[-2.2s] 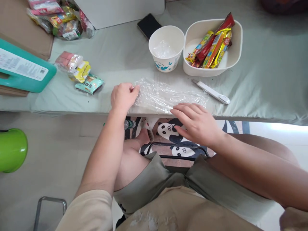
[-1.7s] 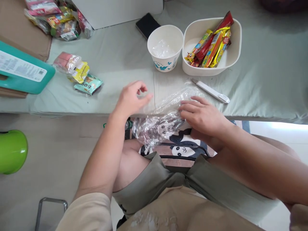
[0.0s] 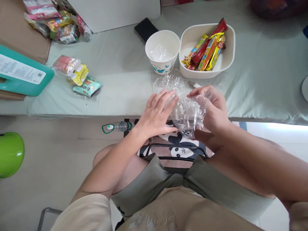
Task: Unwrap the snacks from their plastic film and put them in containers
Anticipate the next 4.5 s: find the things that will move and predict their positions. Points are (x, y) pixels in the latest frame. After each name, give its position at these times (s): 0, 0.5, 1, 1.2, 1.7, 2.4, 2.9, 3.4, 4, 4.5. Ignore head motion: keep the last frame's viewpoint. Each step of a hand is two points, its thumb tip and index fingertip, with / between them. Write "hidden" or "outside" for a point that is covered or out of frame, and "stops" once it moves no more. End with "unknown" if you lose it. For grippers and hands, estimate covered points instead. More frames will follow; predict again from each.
clear plastic film: (183, 106) (181, 96) (178, 99) (179, 100) (175, 100) (176, 97) (175, 95) (173, 95) (175, 101) (173, 102)
left hand: (176, 127)/(178, 98) (166, 107)/(172, 107) (167, 116)/(169, 107) (173, 112)/(173, 108) (166, 98)/(163, 105) (163, 88)/(154, 100) (173, 114)/(172, 110) (160, 107)/(160, 111) (164, 106)/(168, 100) (161, 100)/(164, 92)
right hand: (195, 97)/(198, 101) (194, 91)/(198, 99) (191, 98)/(193, 89) (189, 99)/(189, 88) (188, 99)/(188, 86) (192, 98)/(183, 90) (186, 104)/(179, 94) (187, 106)/(180, 99) (182, 107)/(181, 104) (183, 99)/(185, 86)

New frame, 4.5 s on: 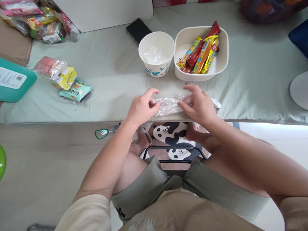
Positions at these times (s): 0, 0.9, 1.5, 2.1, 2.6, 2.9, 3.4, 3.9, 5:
clear plastic film: (170, 105) (173, 103) (171, 103) (166, 97) (168, 98) (166, 100) (168, 99) (168, 92) (164, 57)
left hand: (158, 104)/(160, 95) (161, 112)/(168, 112) (162, 116)/(168, 111) (166, 104)/(164, 92) (164, 107)/(162, 99) (164, 107)/(162, 98) (164, 107)/(163, 101) (165, 99)/(164, 100) (153, 62)/(159, 65)
right hand: (180, 102)/(181, 89) (177, 115)/(170, 109) (176, 111)/(172, 110) (169, 99)/(169, 87) (171, 96)/(171, 89) (171, 100)/(167, 99) (175, 104)/(166, 95) (173, 92)/(171, 92) (171, 86)/(170, 90)

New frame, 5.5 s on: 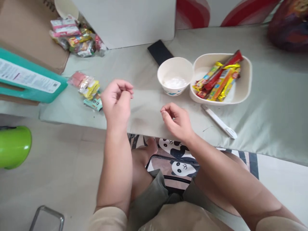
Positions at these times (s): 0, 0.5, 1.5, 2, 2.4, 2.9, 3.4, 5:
clear plastic film wrap: (81, 81) (81, 81) (148, 92) (175, 111) (175, 109) (167, 103) (147, 93) (162, 110)
white utility knife: (220, 122) (220, 122) (220, 122) (220, 122) (209, 121) (182, 119) (195, 118) (212, 122)
pink snack packet: (78, 80) (78, 80) (150, 96) (175, 115) (176, 112) (168, 106) (148, 95) (179, 115)
white and beige cracker packet: hidden hidden (149, 91) (175, 109) (175, 107) (166, 101) (146, 92) (170, 112)
left hand: (128, 92)/(132, 88) (83, 100)/(86, 100) (125, 93)/(134, 94) (173, 114)/(167, 103) (179, 116)/(169, 103) (168, 112)/(157, 102) (140, 102)/(137, 97) (142, 105)/(139, 109)
right hand: (162, 113)/(162, 116) (106, 107)/(109, 101) (149, 100)/(139, 103) (204, 119)/(203, 117) (211, 125)/(212, 125) (180, 130)/(182, 132) (197, 123)/(196, 121) (186, 122)/(185, 124)

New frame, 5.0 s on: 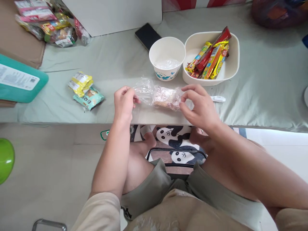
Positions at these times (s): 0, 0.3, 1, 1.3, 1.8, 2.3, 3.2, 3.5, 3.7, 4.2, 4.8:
clear plastic film wrap: (156, 96) (162, 98) (164, 97) (164, 97) (161, 105) (163, 115) (157, 112) (157, 113) (155, 113) (157, 116) (162, 113)
pink snack packet: (174, 99) (176, 98) (177, 98) (176, 100) (176, 102) (176, 101) hidden hidden hidden (167, 101) (165, 88)
white and beige cracker packet: (165, 98) (164, 97) (164, 97) (164, 97) (163, 96) (160, 99) (160, 99) (156, 101) (154, 102) (153, 99) (159, 84)
left hand: (135, 92)/(133, 97) (127, 83)/(129, 88) (133, 81)/(132, 86) (127, 79)/(128, 84) (141, 104)/(136, 104) (145, 113)/(145, 110) (130, 79)/(131, 84) (115, 79)/(116, 85) (118, 80)/(118, 84) (151, 109)/(153, 90) (150, 110)/(149, 83)
right hand: (182, 102)/(181, 105) (204, 99)/(204, 96) (200, 91)/(200, 93) (198, 97)/(197, 92) (195, 107)/(193, 112) (187, 124)/(189, 129) (170, 103)/(165, 100) (162, 109)/(156, 95) (160, 109)/(156, 93) (160, 106)/(159, 95) (167, 90)/(164, 85)

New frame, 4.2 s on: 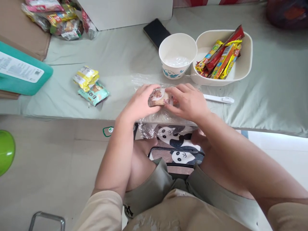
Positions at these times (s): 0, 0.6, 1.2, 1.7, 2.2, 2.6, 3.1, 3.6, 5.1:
clear plastic film wrap: (163, 114) (168, 112) (177, 109) (180, 106) (178, 106) (177, 105) (175, 106) (169, 108) (178, 111)
pink snack packet: (173, 99) (173, 86) (252, 33) (248, 30) (221, 52) (212, 59) (210, 67) stops
white and beige cracker packet: (160, 97) (167, 82) (255, 17) (240, 20) (204, 42) stops
left hand: (157, 107)/(160, 88) (156, 108)/(156, 81) (156, 106)/(157, 85) (156, 105)/(157, 88) (157, 105)/(158, 88) (157, 105)/(158, 88) (156, 105)/(158, 87) (141, 112)/(150, 93) (151, 119)/(154, 100)
right hand: (166, 104)/(165, 93) (176, 88)/(172, 83) (249, 50)/(235, 43) (241, 42)/(245, 30) (233, 55)/(233, 43) (220, 62)/(217, 58) (207, 92)/(200, 90) (197, 106)/(185, 91) (206, 109)/(204, 115)

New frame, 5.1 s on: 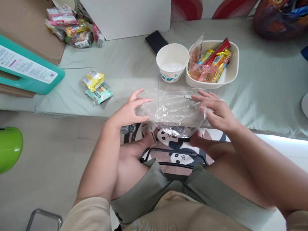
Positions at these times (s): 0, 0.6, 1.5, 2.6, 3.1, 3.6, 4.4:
clear plastic film wrap: (172, 110) (177, 97) (174, 99) (173, 101) (174, 100) (171, 99) (168, 112)
left hand: (148, 117)/(152, 100) (146, 115)/(145, 97) (140, 98)/(138, 103) (146, 98)/(142, 105) (147, 90)/(145, 100) (147, 89)/(142, 96) (160, 103)/(161, 96)
right hand: (197, 109)/(196, 114) (211, 89)/(200, 100) (206, 94)/(203, 105) (206, 99)/(208, 108) (207, 99)/(212, 108) (180, 117)/(176, 105) (181, 122)/(174, 118)

